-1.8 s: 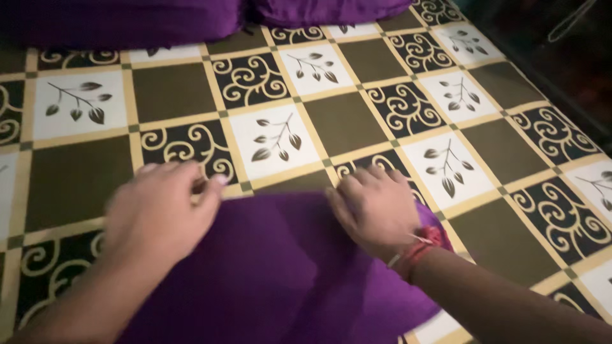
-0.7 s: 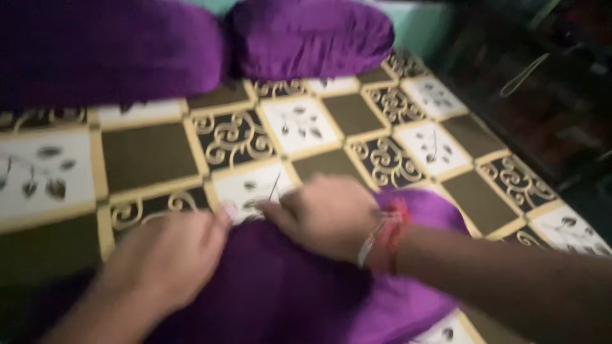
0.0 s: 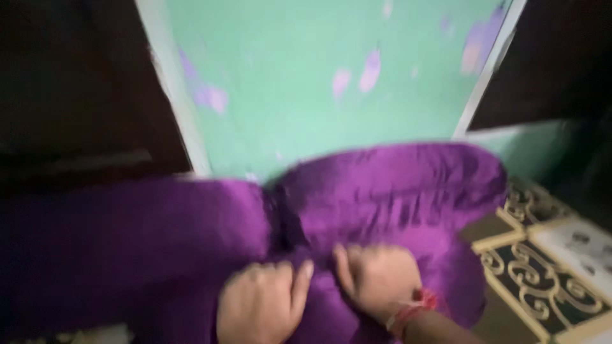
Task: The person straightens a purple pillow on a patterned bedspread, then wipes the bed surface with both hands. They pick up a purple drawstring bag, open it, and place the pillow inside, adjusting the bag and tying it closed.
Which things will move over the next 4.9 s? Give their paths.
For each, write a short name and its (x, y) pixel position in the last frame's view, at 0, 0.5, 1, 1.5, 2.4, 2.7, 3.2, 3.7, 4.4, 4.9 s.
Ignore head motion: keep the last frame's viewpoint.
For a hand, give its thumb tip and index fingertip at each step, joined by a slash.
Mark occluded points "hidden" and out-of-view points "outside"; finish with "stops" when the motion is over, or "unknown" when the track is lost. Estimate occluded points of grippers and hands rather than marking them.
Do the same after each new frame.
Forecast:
purple satin bolster pillow: (316, 306) (285, 295) (289, 323) (264, 323) (263, 317) (254, 334) (291, 335) (347, 263) stops
left hand: (304, 250)/(278, 272) (282, 222)/(266, 253) (281, 234)/(254, 236) (243, 229)/(225, 256) outside/(236, 319) outside/(235, 330) outside outside outside outside
right hand: (333, 237)/(353, 255) (321, 209)/(338, 233) (297, 231)/(314, 225) (325, 212)/(339, 217) (356, 249)/(351, 221) (263, 343)/(265, 274) (280, 337)/(276, 285) outside outside outside

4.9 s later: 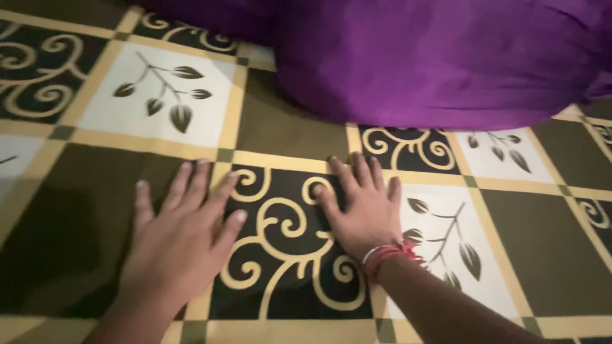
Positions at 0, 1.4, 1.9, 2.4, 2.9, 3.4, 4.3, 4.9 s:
left hand: (240, 212)/(233, 169) outside outside outside outside outside outside outside
right hand: (320, 194)/(334, 161) outside (19, 139)/(36, 139) outside outside outside outside outside

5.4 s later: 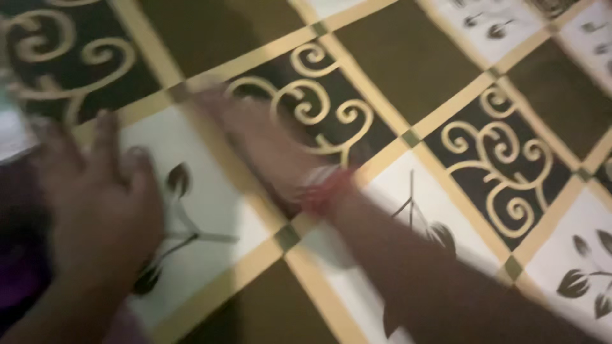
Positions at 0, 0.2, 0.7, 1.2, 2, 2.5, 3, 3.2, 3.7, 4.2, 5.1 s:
left hand: (144, 131)/(102, 88) (142, 139)/(113, 105) (183, 172)/(152, 147) (259, 202)/(245, 171) (262, 173)/(216, 163) (304, 202)/(247, 195) (247, 207)/(264, 201) (233, 229)/(256, 211) (235, 225)/(250, 197) (244, 211)/(266, 196) (271, 233)/(295, 218)
right hand: (240, 107)/(234, 95) (407, 82)/(423, 70) (361, 124)/(370, 111) (374, 179)/(363, 175) (436, 125)/(476, 108) (410, 111)/(414, 93) (355, 126)/(332, 141) (359, 151)/(393, 115) (368, 181)/(370, 154) (352, 199)/(333, 165) (289, 211)/(273, 176)

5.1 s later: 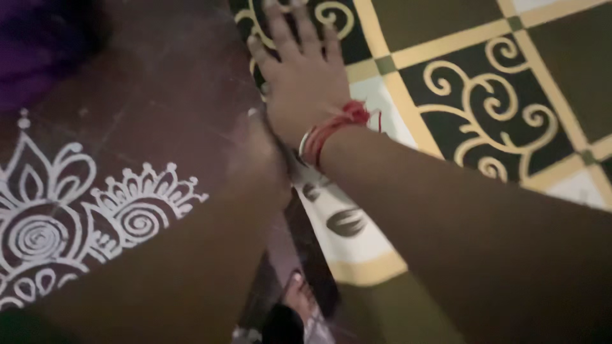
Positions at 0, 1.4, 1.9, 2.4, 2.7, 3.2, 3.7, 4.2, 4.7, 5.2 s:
left hand: (238, 114)/(274, 114) (269, 162)/(292, 170) (248, 132)/(283, 118) (267, 118)/(223, 97) (191, 107)/(242, 112) (240, 144)/(245, 106) (223, 139)/(269, 116) (249, 129)/(278, 105) (283, 138)/(278, 108) (274, 133)/(321, 125)
right hand: (253, 79)/(242, 26) (343, 85)/(340, 63) (281, 153)/(268, 119) (199, 134)/(202, 90) (313, 13)/(326, 16) (227, 152)/(215, 101) (267, 138)/(271, 89) (260, 131)/(263, 70) (255, 130)/(263, 81) (341, 164)/(375, 112)

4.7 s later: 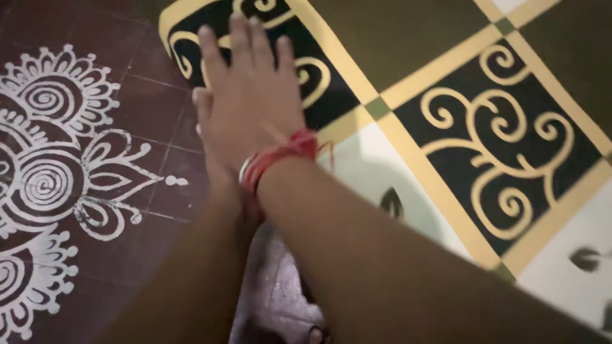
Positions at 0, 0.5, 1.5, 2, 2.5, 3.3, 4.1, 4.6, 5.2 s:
left hand: (244, 114)/(243, 81) (241, 111)/(298, 105) (324, 171)/(362, 187) (336, 180)/(370, 185) (343, 191)/(373, 188) (428, 210)/(401, 207) (504, 321)/(519, 261) outside outside
right hand: (210, 104)/(218, 46) (307, 145)/(349, 85) (380, 182)/(393, 154) (392, 185)/(430, 150) (389, 209)/(424, 180) (530, 325)/(485, 313) (449, 335)/(415, 303) outside outside

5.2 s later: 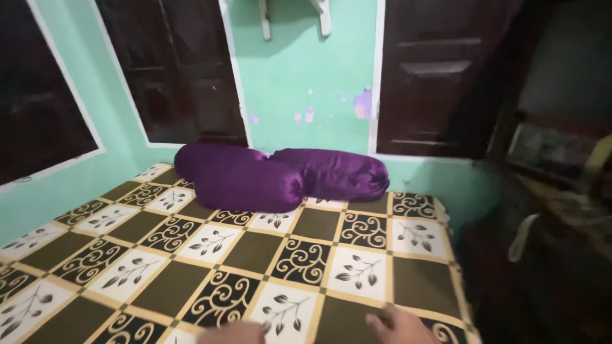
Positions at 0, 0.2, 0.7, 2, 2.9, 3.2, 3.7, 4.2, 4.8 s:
left hand: outside/(252, 337) (280, 333)/(276, 319) (299, 318)/(293, 296) outside outside outside outside outside outside
right hand: (361, 303)/(373, 309) (333, 297)/(345, 300) (307, 315)/(319, 298) outside outside/(0, 336) outside outside/(8, 336) outside outside

